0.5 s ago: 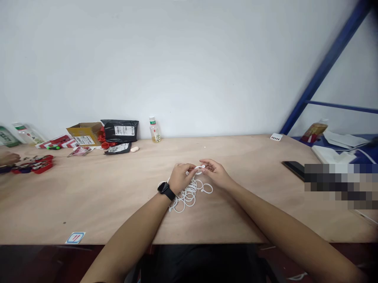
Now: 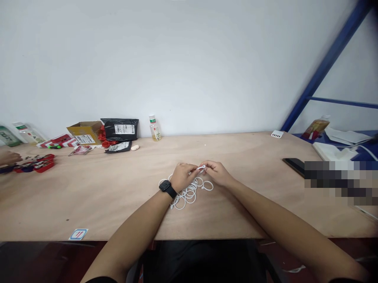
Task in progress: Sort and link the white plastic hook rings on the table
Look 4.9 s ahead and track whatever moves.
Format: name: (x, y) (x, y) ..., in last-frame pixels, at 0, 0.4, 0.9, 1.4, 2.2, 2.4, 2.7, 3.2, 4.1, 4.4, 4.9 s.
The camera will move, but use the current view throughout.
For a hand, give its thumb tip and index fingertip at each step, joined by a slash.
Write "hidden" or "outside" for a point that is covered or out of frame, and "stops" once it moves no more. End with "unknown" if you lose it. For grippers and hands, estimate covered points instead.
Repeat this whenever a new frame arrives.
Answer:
white plastic hook ring: (201, 169) (204, 165) (214, 153) stops
white plastic hook ring: (208, 186) (208, 186) (208, 186) (208, 185) (200, 170) (199, 170) (201, 172) (201, 172) (207, 160) (214, 158) (217, 164)
left hand: (200, 170)/(201, 170) (197, 168)/(197, 165) (195, 171)/(195, 172) (195, 171)/(193, 173) (197, 167)/(198, 164) (196, 169)/(199, 164) (197, 170)/(200, 166) (200, 169)/(201, 167) (194, 168)/(196, 159) (190, 170)/(195, 167) (189, 171)/(194, 170)
right hand: (203, 168)/(199, 168) (208, 162)/(203, 158) (209, 167)/(206, 167) (208, 181)/(205, 183) (203, 168)/(203, 169) (203, 168)/(203, 169) (203, 168)/(203, 170) (203, 168)/(203, 171) (209, 157)/(207, 157) (216, 155)/(215, 156) (203, 171)/(199, 169)

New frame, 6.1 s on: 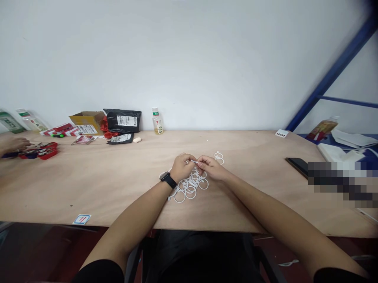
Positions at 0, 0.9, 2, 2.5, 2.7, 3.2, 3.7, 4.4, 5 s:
white plastic hook ring: (196, 162) (218, 156) hidden hidden hidden hidden hidden hidden hidden
white plastic hook ring: hidden (202, 173) (198, 164) (197, 163) (197, 163) (212, 157) stops
left hand: (192, 161)/(196, 161) (193, 162)/(196, 161) (197, 163)/(200, 161) (193, 163)/(198, 163) (191, 160)/(198, 159) (185, 161)/(185, 160) (188, 163)/(190, 164) (191, 161)/(194, 160) (188, 159)/(192, 155)
right hand: (197, 163)/(198, 166) (204, 173)/(201, 170) (202, 161)/(198, 161) (200, 164)/(199, 164) (200, 163)/(198, 163) (209, 157)/(209, 157) (195, 173)/(193, 173) (196, 172)/(193, 174) (197, 166)/(195, 168)

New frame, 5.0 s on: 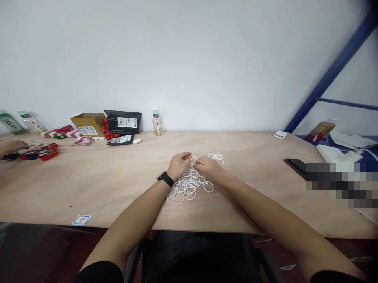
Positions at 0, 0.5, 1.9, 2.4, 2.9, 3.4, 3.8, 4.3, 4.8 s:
white plastic hook ring: (193, 161) (206, 158) (206, 158) hidden hidden hidden hidden hidden hidden
white plastic hook ring: hidden (193, 170) (195, 162) (195, 163) (205, 160) (205, 158) hidden hidden hidden
white plastic hook ring: hidden hidden hidden hidden hidden (198, 174) (199, 168) (197, 161) (200, 162)
left hand: (187, 160)/(192, 156) (188, 165)/(192, 164) (190, 162)/(195, 161) (188, 159)/(194, 159) (191, 161)/(193, 160) (193, 166)/(195, 167) (196, 164)/(195, 169) (195, 160)/(195, 161) (199, 164)/(198, 165)
right hand: (197, 167)/(195, 169) (198, 169)/(192, 169) (199, 162)/(200, 167) (199, 163)/(197, 166) (203, 163)/(201, 161) (198, 173)/(199, 174) (201, 164)/(200, 165) (198, 166)/(198, 165) (202, 167)/(200, 167)

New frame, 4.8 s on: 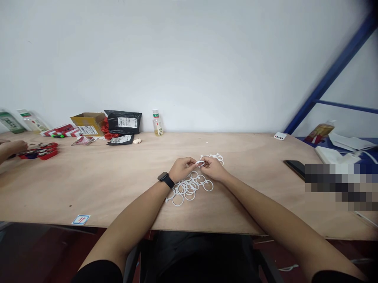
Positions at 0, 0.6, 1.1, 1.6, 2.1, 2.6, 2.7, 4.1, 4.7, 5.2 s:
white plastic hook ring: hidden hidden (195, 176) (195, 163) (199, 160) (201, 163) (202, 164) hidden hidden hidden
white plastic hook ring: hidden hidden hidden hidden hidden hidden hidden (198, 166) (207, 156) hidden
left hand: (199, 164)/(197, 165) (198, 167)/(199, 165) (196, 172)/(195, 174) (194, 161)/(194, 162) (197, 161)/(195, 163) (197, 165)/(195, 167) (198, 167)/(197, 168) (195, 165)/(196, 164) (193, 159)/(193, 155) (195, 160)/(198, 159)
right hand: (202, 168)/(200, 167) (207, 161)/(203, 161) (203, 163)/(200, 162) (199, 165)/(196, 159) (201, 160)/(199, 158) (204, 160)/(200, 160) (205, 162)/(201, 162) (201, 163)/(196, 162) (213, 156)/(208, 149) (197, 162)/(195, 163)

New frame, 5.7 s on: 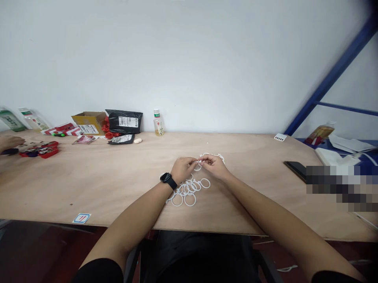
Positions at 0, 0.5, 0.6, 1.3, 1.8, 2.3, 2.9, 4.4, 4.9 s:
white plastic hook ring: (205, 183) (205, 183) (205, 183) (203, 177) (199, 165) (197, 166) (196, 163) hidden hidden
right hand: (200, 163)/(199, 160) (205, 162)/(202, 163) (208, 160)/(202, 157) (205, 174)/(201, 175) (201, 163)/(200, 164) (199, 166)/(198, 166) (200, 165)/(197, 164) (203, 165)/(198, 168) (207, 165)/(198, 165)

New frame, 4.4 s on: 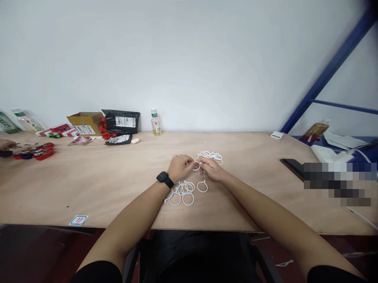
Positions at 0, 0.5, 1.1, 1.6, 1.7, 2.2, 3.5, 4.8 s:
white plastic hook ring: (196, 166) (200, 164) (205, 158) hidden hidden hidden hidden hidden
white plastic hook ring: hidden hidden (183, 173) (193, 166) (194, 165) (197, 165) hidden hidden
white plastic hook ring: hidden hidden hidden hidden hidden hidden (196, 168) (202, 160)
left hand: (196, 162)/(194, 165) (199, 165)/(196, 166) (183, 171)/(184, 167) (195, 167)/(192, 170) (196, 167)/(193, 171) (198, 166)/(194, 172) (195, 165)/(194, 166) (193, 164)/(194, 159)
right hand: (200, 164)/(195, 167) (205, 164)/(196, 165) (206, 159)/(201, 155) (197, 165)/(193, 166) (197, 164)/(194, 165) (199, 165)/(195, 163) (198, 164)/(194, 161) (208, 158)/(201, 158)

